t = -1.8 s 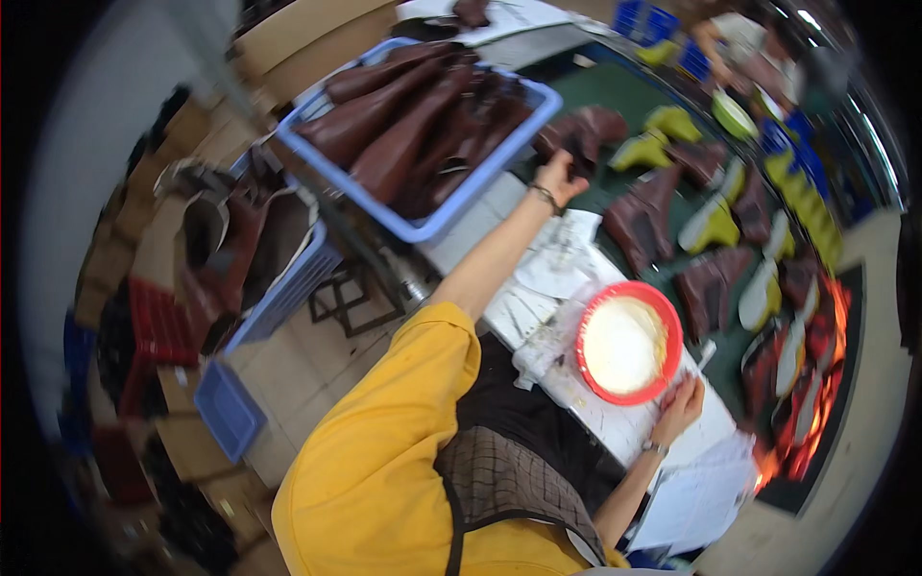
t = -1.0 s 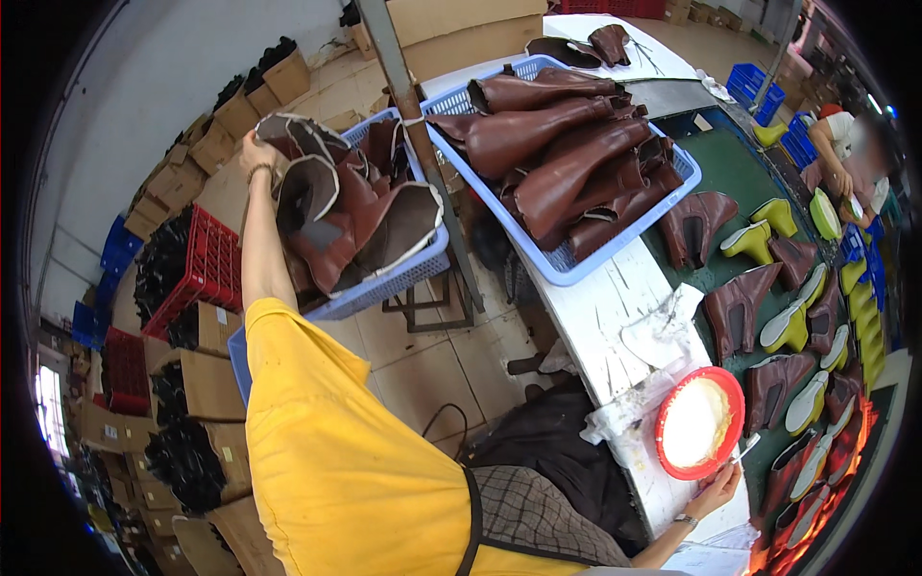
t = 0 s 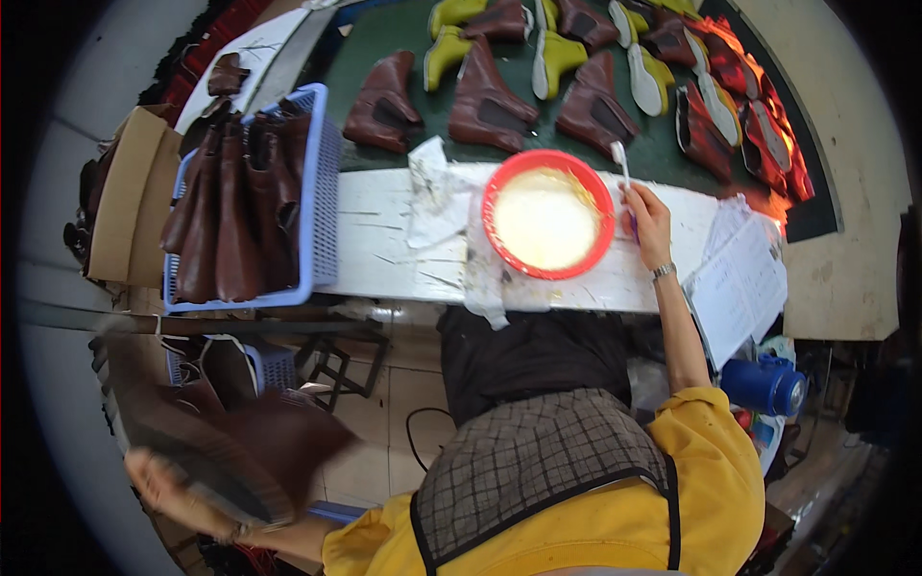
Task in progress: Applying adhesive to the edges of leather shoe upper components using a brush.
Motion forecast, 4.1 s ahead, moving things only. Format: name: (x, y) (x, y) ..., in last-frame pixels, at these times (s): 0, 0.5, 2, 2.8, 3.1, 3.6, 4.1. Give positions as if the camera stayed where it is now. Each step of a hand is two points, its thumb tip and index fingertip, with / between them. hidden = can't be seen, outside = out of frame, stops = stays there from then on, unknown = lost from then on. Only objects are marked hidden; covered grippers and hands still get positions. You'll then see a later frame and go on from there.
white and purple toothbrush: (624, 170) (594, 228) (592, 218) (565, 180) (558, 195) (538, 269) (584, 209)
brown leather boot upper: (216, 439) (439, 247) (454, 208) (502, 220) (505, 188) (496, 160) (448, 243)
left hand: (149, 453)/(152, 452) (424, 215)/(411, 170) (439, 275)/(392, 190) (434, 293)/(424, 257) (437, 265)/(412, 214) (444, 230)/(416, 191) (378, 280)/(370, 259)
right hand: (630, 192)/(621, 187) (609, 226)/(612, 220) (610, 224)/(611, 216) (586, 194)/(588, 190) (582, 205)/(582, 189) (564, 276)/(562, 261) (606, 207)/(607, 201)

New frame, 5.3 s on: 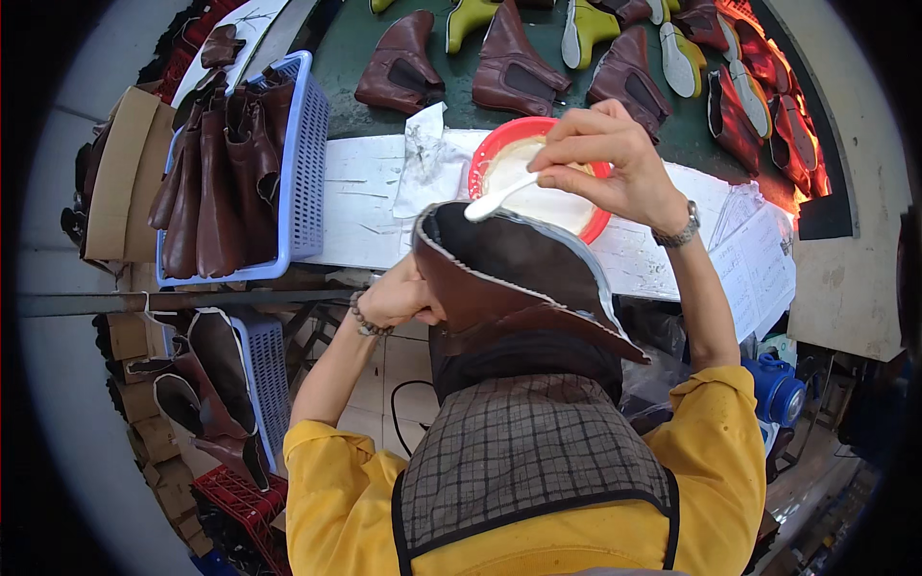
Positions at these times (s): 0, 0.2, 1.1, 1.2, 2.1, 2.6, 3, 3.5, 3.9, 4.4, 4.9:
white and purple toothbrush: (511, 190) (508, 176) (581, 151) (570, 156) (643, 134) (635, 144) (645, 149) (624, 136) (635, 131) (585, 191) (593, 179)
brown leather boot upper: (516, 285) (500, 268) (442, 145) (436, 144) (368, 55) outside outside outside stops
brown leather boot upper: (217, 206) (217, 206) (217, 206) (217, 206) (217, 206) (217, 206) (217, 206) (198, 176) (292, 159) (364, 199) (392, 201)
left hand: (450, 296)/(465, 271) (445, 281)/(457, 258) (395, 199)/(387, 167) (407, 190)/(385, 160) (382, 116)/(376, 112) (387, 16)/outside outside (184, 188)/(162, 184) (239, 162)/(234, 130) (335, 195)/(349, 174) (376, 194)/(363, 155)
right hand: (550, 184)/(546, 166) (541, 171)/(539, 153) (606, 178)/(608, 158) (590, 184)/(595, 163) (637, 153)/(631, 155) (633, 167)/(629, 168) (639, 168)/(635, 168) (622, 160)/(621, 157) (634, 157)/(628, 153) (600, 194)/(602, 187) (612, 193)/(616, 175)

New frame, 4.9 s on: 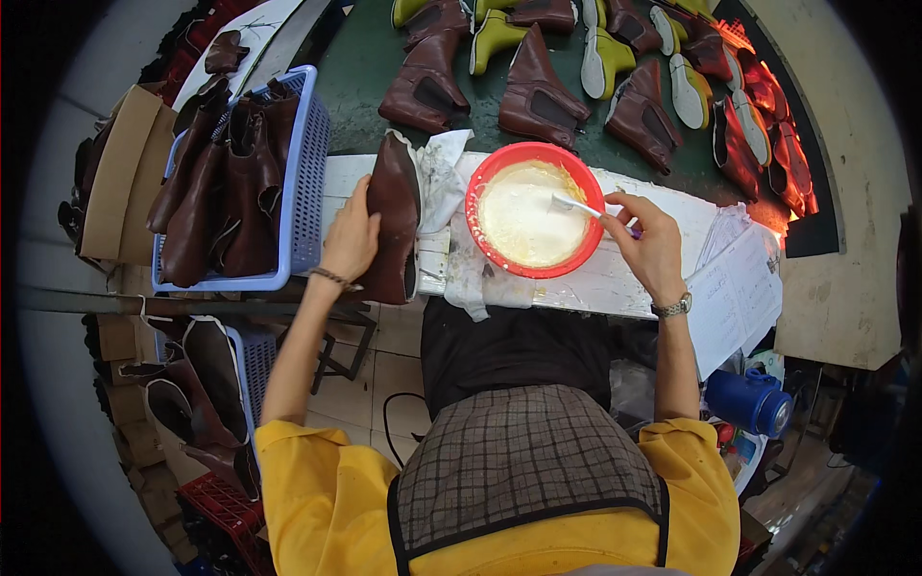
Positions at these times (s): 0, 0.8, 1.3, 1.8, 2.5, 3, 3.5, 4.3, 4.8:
white and purple toothbrush: (586, 210) (534, 208) (565, 200) (590, 211) (571, 167) (591, 143) (573, 203) (580, 213) (558, 214)
brown leather boot upper: (392, 223) (433, 296) (412, 212) (397, 204) (462, 203) (493, 231) (480, 161) (405, 179) (434, 244)
left hand: (376, 216)/(366, 177) (457, 249)/(464, 232) (416, 158)/(400, 140) (390, 272)/(382, 195) (442, 282)/(435, 239) (456, 290)/(452, 255) (463, 237)/(447, 193) (373, 256)/(380, 246) (356, 306)/(387, 282)
right hand: (604, 224)/(609, 206) (563, 215)/(561, 196) (584, 220)/(584, 207) (606, 217)/(610, 209) (594, 184)/(599, 167) (612, 162)/(611, 149) (597, 221)/(598, 206) (599, 211)/(602, 206) (589, 221)/(591, 206)

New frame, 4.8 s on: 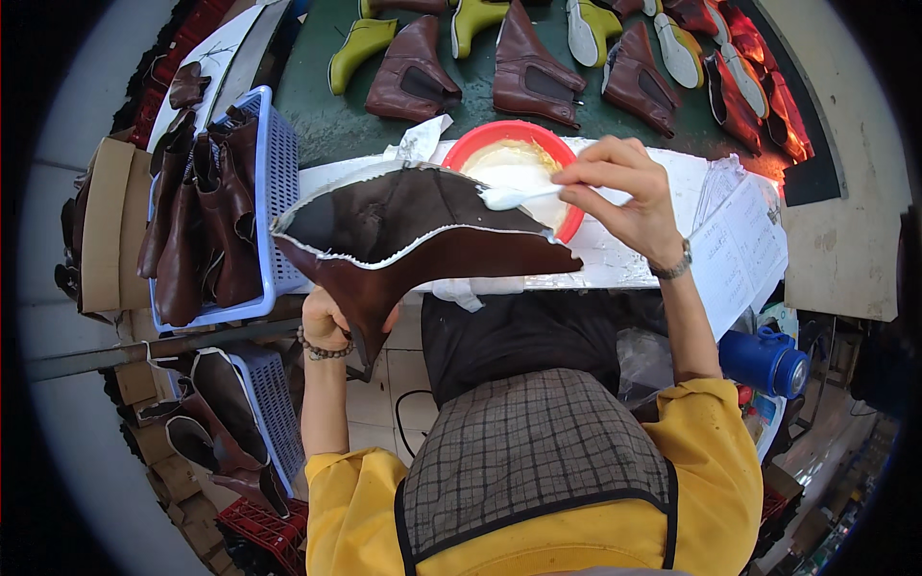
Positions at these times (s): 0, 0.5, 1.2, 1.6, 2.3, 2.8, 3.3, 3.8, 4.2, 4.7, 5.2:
white and purple toothbrush: (530, 194) (534, 187) (525, 198) (564, 222) (616, 148) (627, 140) (619, 137) (565, 187) (574, 192) (509, 186) (533, 191)
brown leather boot upper: (411, 245) (458, 268) (487, 287) (419, 265) (313, 51) (327, 94) stops
brown leather boot upper: (225, 410) (225, 410) (225, 410) (225, 410) (225, 410) (225, 410) (229, 406) (313, 293) (386, 231) (423, 282) (386, 212)
left hand: (342, 321)/(368, 292) (377, 334)/(401, 304) (402, 339)/(436, 306) (369, 325)/(389, 274) (327, 95)/(328, 92) (359, 119)/(362, 118) (207, 415)/(197, 405) (264, 294)/(251, 270) (397, 194)/(383, 172) (411, 237)/(402, 229) (361, 176)/(355, 159)
right hand: (565, 197)/(564, 181) (572, 194)/(567, 171) (558, 191)/(551, 171) (586, 223)/(585, 204) (619, 169)/(615, 167) (627, 165)/(625, 164) (628, 164)/(625, 162) (581, 190)/(581, 181) (599, 205)/(597, 190) (548, 185)/(542, 166) (556, 205)/(554, 191)

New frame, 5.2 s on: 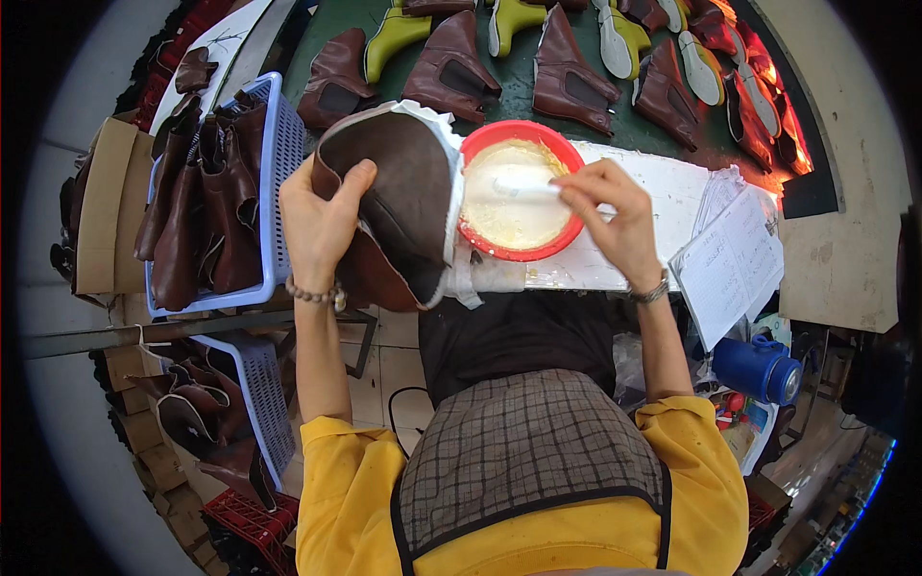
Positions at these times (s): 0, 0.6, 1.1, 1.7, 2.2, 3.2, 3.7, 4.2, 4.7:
white and purple toothbrush: (537, 190) (562, 193) (520, 195) (541, 188) (500, 269) (565, 205) (504, 194) (543, 205) (597, 171)
brown leather boot upper: (392, 204) (393, 193) (416, 185) (425, 162) (424, 140) (399, 239) (488, 292) (455, 282) (409, 193)
left hand: (368, 167)/(363, 150) (384, 270)/(363, 192) (393, 269)/(367, 219) (430, 256)/(362, 213) (422, 209)/(389, 192) (302, 267)/(308, 242) (410, 323)/(430, 291) (386, 294)/(388, 245) (356, 242)/(351, 238)
right hand: (560, 205)/(558, 191) (583, 198)/(582, 189) (549, 206)/(550, 194) (561, 201)/(564, 180) (533, 274)/(528, 256) (581, 207)/(578, 192) (543, 188)/(536, 172) (564, 205)/(562, 188) (607, 179)/(599, 171)

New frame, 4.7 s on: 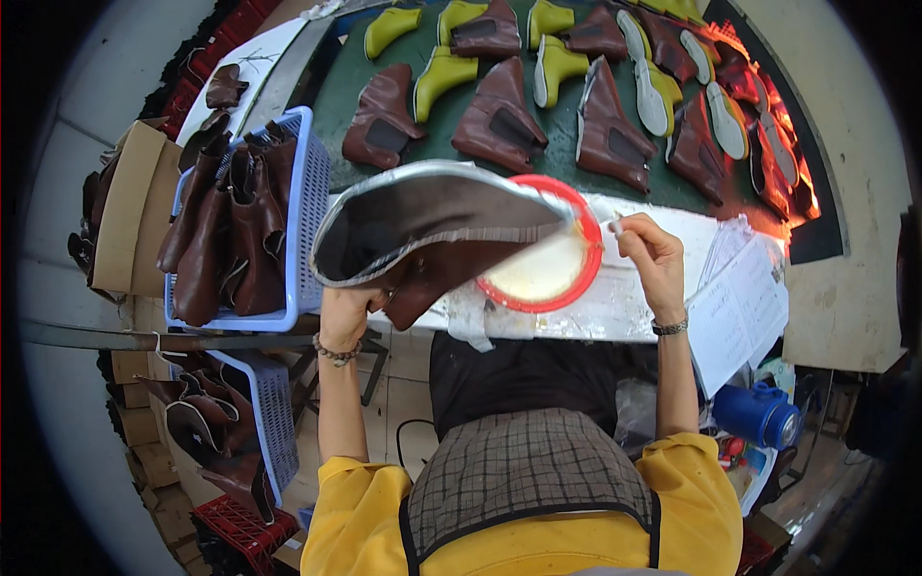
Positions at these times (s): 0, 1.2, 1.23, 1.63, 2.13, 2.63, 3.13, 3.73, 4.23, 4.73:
white and purple toothbrush: (611, 228) (636, 192) (635, 188) (632, 183) (579, 244) (590, 259) (588, 241) (530, 272) (574, 242) (578, 237)
brown leather boot upper: (432, 238) (416, 45) (416, 45) (416, 45) (416, 45) (416, 45) (416, 45) (416, 45) hidden hidden
brown leather boot upper: (179, 226) (179, 226) (177, 230) (175, 161) (397, 276) (388, 273) (420, 318) (439, 306) (402, 258) (409, 245)
left hand: (380, 281)/(375, 277) (223, 153)/(208, 137) (210, 161)/(195, 149) (167, 170)/(162, 153) (382, 273)/(393, 242) (393, 232)/(364, 186) (437, 267)/(439, 243) (441, 246)/(443, 228) (422, 289)/(377, 194) (391, 309)/(380, 247)
right hand: (620, 236)/(613, 228) (635, 209)/(632, 208) (634, 208)/(631, 207) (630, 203)/(627, 201) (595, 248)/(598, 247) (610, 269)/(612, 252) (608, 253)/(606, 241) (548, 280)/(549, 264) (593, 246)/(596, 238) (595, 251)/(599, 237)

